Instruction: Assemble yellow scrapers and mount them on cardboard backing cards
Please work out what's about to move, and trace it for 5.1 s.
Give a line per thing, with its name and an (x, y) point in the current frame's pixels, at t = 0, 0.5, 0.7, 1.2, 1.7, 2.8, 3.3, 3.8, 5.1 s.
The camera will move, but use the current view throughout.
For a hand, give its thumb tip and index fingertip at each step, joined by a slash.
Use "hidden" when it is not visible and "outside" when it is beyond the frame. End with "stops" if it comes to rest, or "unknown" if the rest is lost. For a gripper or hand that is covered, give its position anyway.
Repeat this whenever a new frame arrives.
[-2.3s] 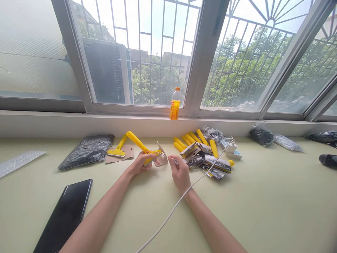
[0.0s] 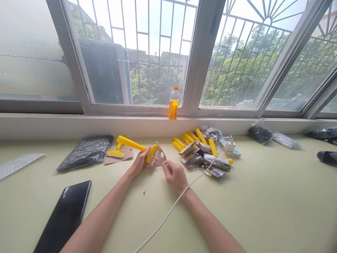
yellow scraper: (138, 147) (139, 148) (141, 148) (141, 148) (143, 154) (144, 154) (143, 153) (145, 152) (142, 152)
small thin screwdriver: (165, 164) (160, 163) (161, 163) (161, 163) (161, 164) (160, 163) (160, 163) (160, 163) (157, 169)
left hand: (152, 147)/(155, 153) (151, 145)/(159, 152) (153, 148)/(160, 153) (153, 148)/(159, 154) (157, 152)/(159, 161) (158, 152)/(157, 161) (157, 152)/(157, 162) (158, 151)/(157, 163) (157, 153)/(160, 159)
right hand: (163, 165)/(163, 169) (162, 165)/(160, 168) (162, 165)/(159, 168) (162, 166)/(161, 169) (163, 165)/(162, 169) (165, 167)/(160, 166) (166, 168)/(159, 163) (168, 169)/(159, 161) (160, 166)/(156, 170)

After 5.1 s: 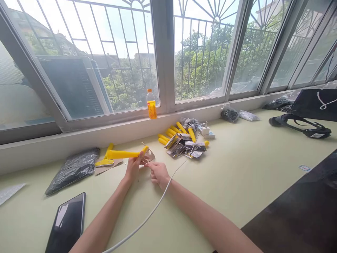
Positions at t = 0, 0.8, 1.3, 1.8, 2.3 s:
yellow scraper: (129, 155) (130, 181) (109, 175) (119, 171) (127, 164)
small thin screwdriver: (145, 166) (149, 173) (155, 176) (151, 175) (158, 176)
left hand: (142, 152)/(147, 157) (142, 166)/(143, 169) (134, 168)/(135, 174) (136, 168)/(136, 175) (141, 172)/(136, 180)
right hand: (148, 163)/(145, 167) (149, 172)/(147, 174) (154, 173)/(153, 174) (153, 178)/(152, 181) (157, 178)/(153, 174)

